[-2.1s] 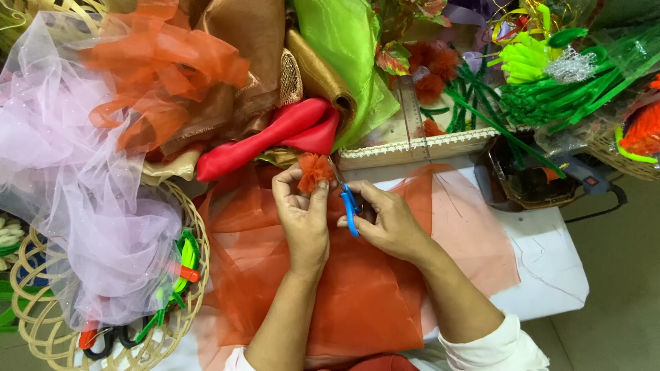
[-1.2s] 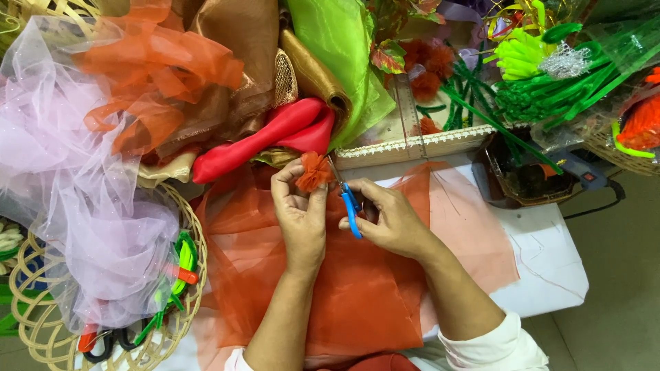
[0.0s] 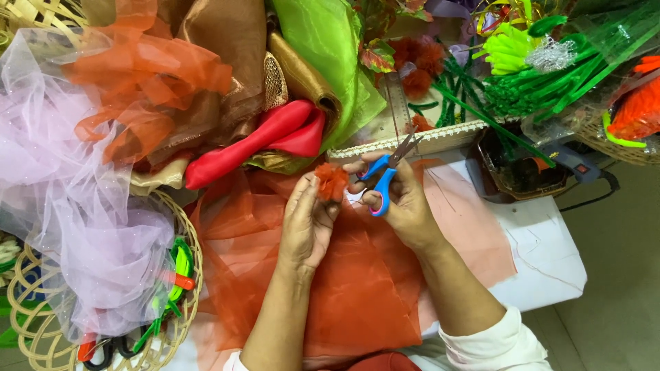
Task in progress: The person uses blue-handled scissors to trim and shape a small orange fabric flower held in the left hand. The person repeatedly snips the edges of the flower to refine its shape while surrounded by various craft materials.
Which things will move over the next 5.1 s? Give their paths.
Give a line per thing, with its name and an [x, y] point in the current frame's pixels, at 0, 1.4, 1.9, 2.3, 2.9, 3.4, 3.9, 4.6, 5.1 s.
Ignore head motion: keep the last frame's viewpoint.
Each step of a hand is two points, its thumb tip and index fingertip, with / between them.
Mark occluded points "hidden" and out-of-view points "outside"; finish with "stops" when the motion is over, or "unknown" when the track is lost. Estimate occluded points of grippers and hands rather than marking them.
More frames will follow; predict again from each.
small orange fabric flower: [331, 182] [351, 188] [334, 151] [354, 163] [355, 176] [353, 180] [351, 177] [316, 171] [316, 183]
blue-handled scissors: [387, 173] [374, 181] [385, 177] [377, 167] [390, 162] [388, 164] [385, 171] [371, 182] [356, 204]
left hand: [314, 180]/[325, 171] [341, 181]/[352, 166] [325, 182]/[334, 171] [330, 180]/[326, 160] [352, 196]/[327, 153] [324, 183]/[324, 157] [366, 201]/[342, 157] [307, 184]/[302, 148] [296, 190]/[306, 160]
right hand: [364, 195]/[368, 155] [355, 196]/[371, 153] [357, 192]/[378, 149] [358, 179]/[376, 139] [370, 177]/[374, 151] [366, 182]/[372, 154] [363, 185]/[370, 163] [356, 205]/[358, 169] [352, 235]/[343, 200]

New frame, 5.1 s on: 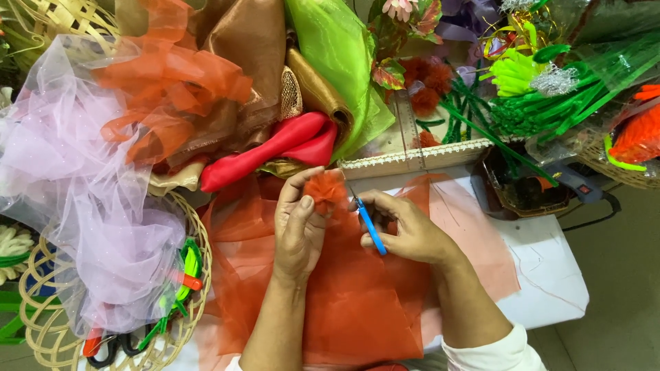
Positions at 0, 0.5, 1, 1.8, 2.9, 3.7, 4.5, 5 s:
small orange fabric flower: [326, 192] [327, 195] [327, 195] [329, 197] [334, 203] [331, 191] [338, 194] [337, 197]
blue-handled scissors: [363, 213] [362, 213] [363, 216] [367, 218] [377, 221] [374, 213] [379, 217] [377, 218]
left hand: [307, 198]/[318, 169] [307, 198]/[316, 178] [305, 197]/[313, 176] [306, 195]/[316, 174] [319, 199]/[331, 178] [316, 204]/[317, 164] [326, 206]/[324, 165] [322, 207]/[316, 162]
right hand: [358, 244]/[351, 209] [356, 240]/[350, 209] [356, 247]/[348, 214] [358, 244]/[349, 212] [372, 247]/[362, 218] [366, 239]/[358, 208] [372, 243]/[361, 214] [366, 245]/[356, 216]

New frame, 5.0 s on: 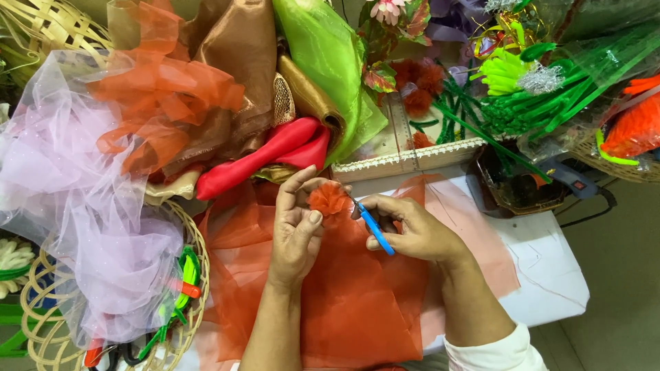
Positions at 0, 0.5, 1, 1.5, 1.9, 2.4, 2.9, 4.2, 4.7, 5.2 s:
left hand: [315, 212]/[308, 167] [313, 213]/[307, 170] [314, 212]/[318, 174] [319, 212]/[327, 177] [318, 213]/[326, 182] [319, 215]/[328, 185] [314, 214]/[328, 190] [307, 208]/[318, 185] stops

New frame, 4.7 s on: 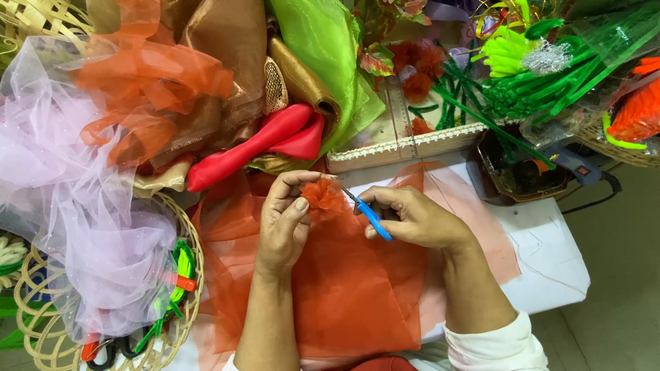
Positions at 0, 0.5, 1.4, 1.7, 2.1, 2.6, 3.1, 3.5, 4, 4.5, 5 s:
small orange fabric flower: [323, 195] [321, 195] [330, 199] [345, 199] [343, 195] [344, 181] [335, 182] [321, 181] [317, 186] stops
blue-handled scissors: [367, 212] [369, 215] [388, 183] [383, 185] [381, 182] [374, 186] [360, 197] [362, 197] [361, 210] stops
left hand: [303, 201]/[314, 176] [304, 201]/[313, 173] [307, 191]/[328, 175] [328, 192]/[343, 183] [323, 185]/[338, 180] [340, 194]/[338, 168] [336, 198]/[328, 160] [316, 194]/[315, 156] [310, 200]/[314, 159] stops
right hand: [361, 234]/[356, 215] [364, 238]/[356, 213] [367, 205]/[367, 165] [359, 205]/[365, 168] [356, 200]/[368, 169] [350, 204]/[359, 172] [343, 217]/[346, 183] [348, 217]/[347, 187] [351, 235]/[346, 206] [351, 231]/[345, 205] [354, 228]/[347, 209]

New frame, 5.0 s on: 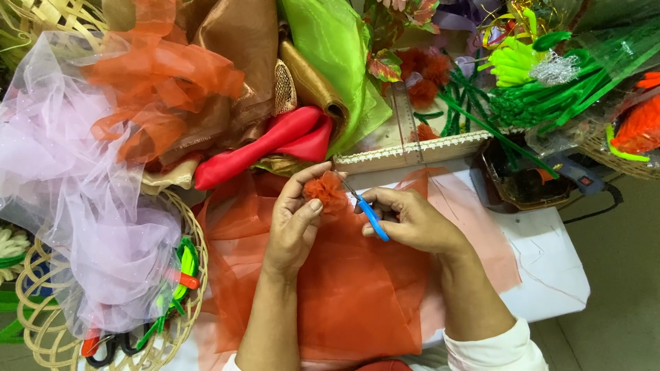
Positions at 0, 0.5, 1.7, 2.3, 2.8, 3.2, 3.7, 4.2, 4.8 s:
blue-handled scissors: [367, 210] [369, 215] [372, 215] [384, 195] [371, 212] [367, 213] stops
right hand: [359, 230]/[353, 211] [359, 238]/[353, 215] [362, 238]/[353, 215] [376, 214]/[364, 188] [362, 237]/[353, 211] [358, 240]/[349, 214] [355, 232]/[345, 210] [355, 234]/[347, 211] [358, 230]/[350, 208]

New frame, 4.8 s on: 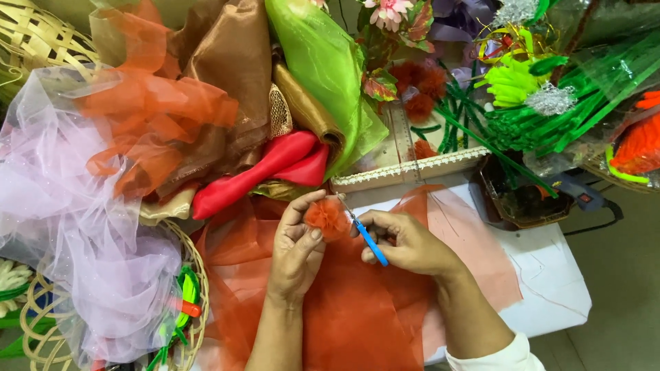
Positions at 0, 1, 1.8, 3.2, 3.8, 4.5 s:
small orange fabric flower: [327, 217] [315, 213] [316, 229] [337, 220] [308, 217] [349, 221]
blue-handled scissors: [365, 235] [365, 233] [366, 219] [362, 211] [358, 232] [381, 210]
left hand: [319, 232]/[320, 193] [307, 228]/[309, 190] [330, 230]/[327, 214] [334, 216]/[335, 206] [305, 213]/[307, 213] [329, 225]/[338, 202]
right hand: [356, 258]/[349, 234] [364, 261]/[349, 232] [355, 247]/[353, 206] [347, 227]/[345, 199] [350, 257]/[344, 218] [363, 232]/[369, 196]

